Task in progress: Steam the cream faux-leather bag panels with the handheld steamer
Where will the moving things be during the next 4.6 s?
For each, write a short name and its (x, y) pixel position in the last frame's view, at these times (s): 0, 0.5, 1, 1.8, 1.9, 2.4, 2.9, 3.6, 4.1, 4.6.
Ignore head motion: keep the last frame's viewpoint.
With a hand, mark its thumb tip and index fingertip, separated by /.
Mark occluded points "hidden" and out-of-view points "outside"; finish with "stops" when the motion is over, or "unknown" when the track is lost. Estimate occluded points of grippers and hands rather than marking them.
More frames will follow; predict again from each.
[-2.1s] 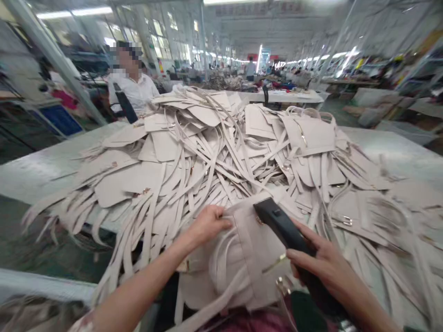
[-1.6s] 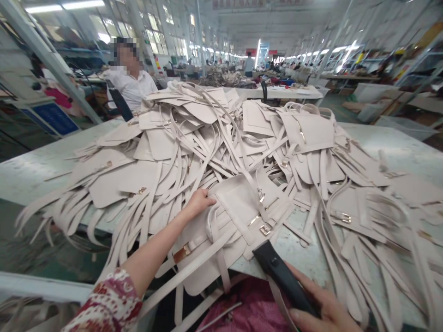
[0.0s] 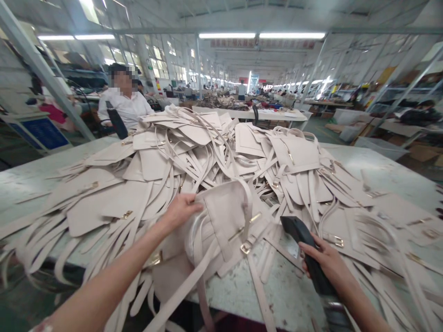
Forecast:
black handheld steamer: (313, 266) (304, 290) (291, 324) (278, 298) (269, 289) (273, 308) (272, 311) (260, 306) (256, 304) (277, 305)
cream bag panel with straps and gold clasp: (218, 231) (242, 234) (239, 239) (234, 238) (234, 237) (231, 244) stops
left hand: (202, 208)/(199, 211) (245, 265)/(249, 262) (228, 281)/(241, 267) (225, 278)/(234, 272) (223, 277)/(231, 279) (230, 274)/(231, 276) (229, 278)/(225, 278) (221, 276)/(219, 282) (217, 277)/(219, 283) (224, 294)/(230, 282)

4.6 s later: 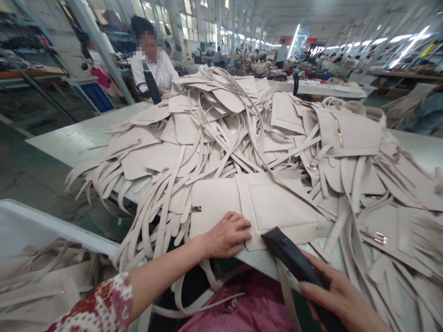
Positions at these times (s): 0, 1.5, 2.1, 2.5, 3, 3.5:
black handheld steamer: (299, 267) (303, 272) (299, 249) (309, 266) (306, 264) (303, 263)
cream bag panel with straps and gold clasp: (256, 210) (261, 202) (262, 200) (261, 205) stops
left hand: (245, 246)/(252, 239) (266, 230)/(269, 232) (263, 222)/(268, 224) (258, 233)/(260, 237) (257, 254)/(259, 246) (263, 238)/(267, 241)
right hand: (300, 279)/(292, 247) (309, 297)/(298, 256) (298, 262)/(295, 235) (316, 287)/(308, 254) unknown

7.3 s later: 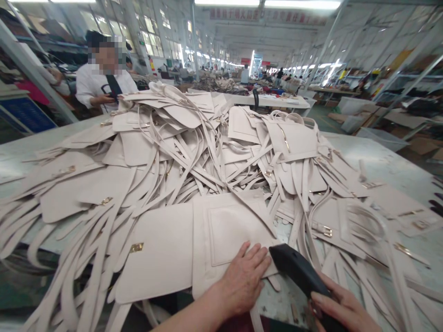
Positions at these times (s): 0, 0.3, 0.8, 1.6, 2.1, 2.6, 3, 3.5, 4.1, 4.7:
black handheld steamer: hidden (315, 268) (302, 260) (286, 249) (299, 241) (295, 241) (297, 235) (236, 245) (222, 238) (229, 243)
cream bag panel with straps and gold clasp: (197, 244) (198, 246) (204, 249) (202, 257) (205, 254) (202, 249) (203, 251) (202, 256) (201, 258) (202, 260)
left hand: (268, 284)/(274, 260) (264, 279)/(274, 262) (264, 289)/(264, 276) (276, 281)/(272, 263) (264, 250)/(263, 231) (263, 248)/(267, 232) (263, 255)/(267, 237) (197, 222)/(206, 212) (199, 228)/(204, 203) (200, 224)/(210, 218)

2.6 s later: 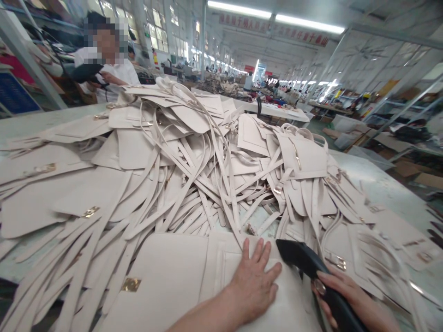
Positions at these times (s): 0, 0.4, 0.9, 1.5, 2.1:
black handheld steamer: (320, 281) (321, 274) (256, 288) (238, 275) (247, 284)
cream bag panel with straps and gold clasp: (208, 281) (208, 283) (208, 291) (206, 294) (208, 298)
left hand: (283, 288)/(285, 264) (283, 297)/(285, 272) (202, 245)/(213, 233) (205, 253)/(211, 220) (207, 249)/(218, 242)
right hand: (316, 275)/(316, 277) (307, 248)/(307, 248) (259, 314)/(260, 270) (231, 273)/(233, 251) (240, 300)/(247, 260)

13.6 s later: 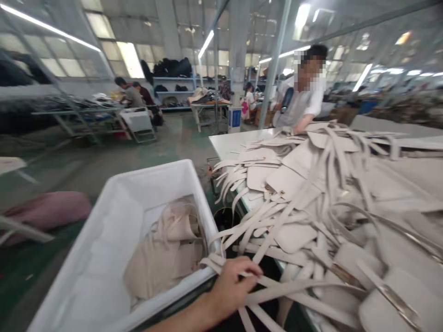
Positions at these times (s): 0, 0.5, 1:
cream bag panel with straps and gold clasp: (405, 300) outside outside
left hand: (262, 285)/(267, 288) outside outside

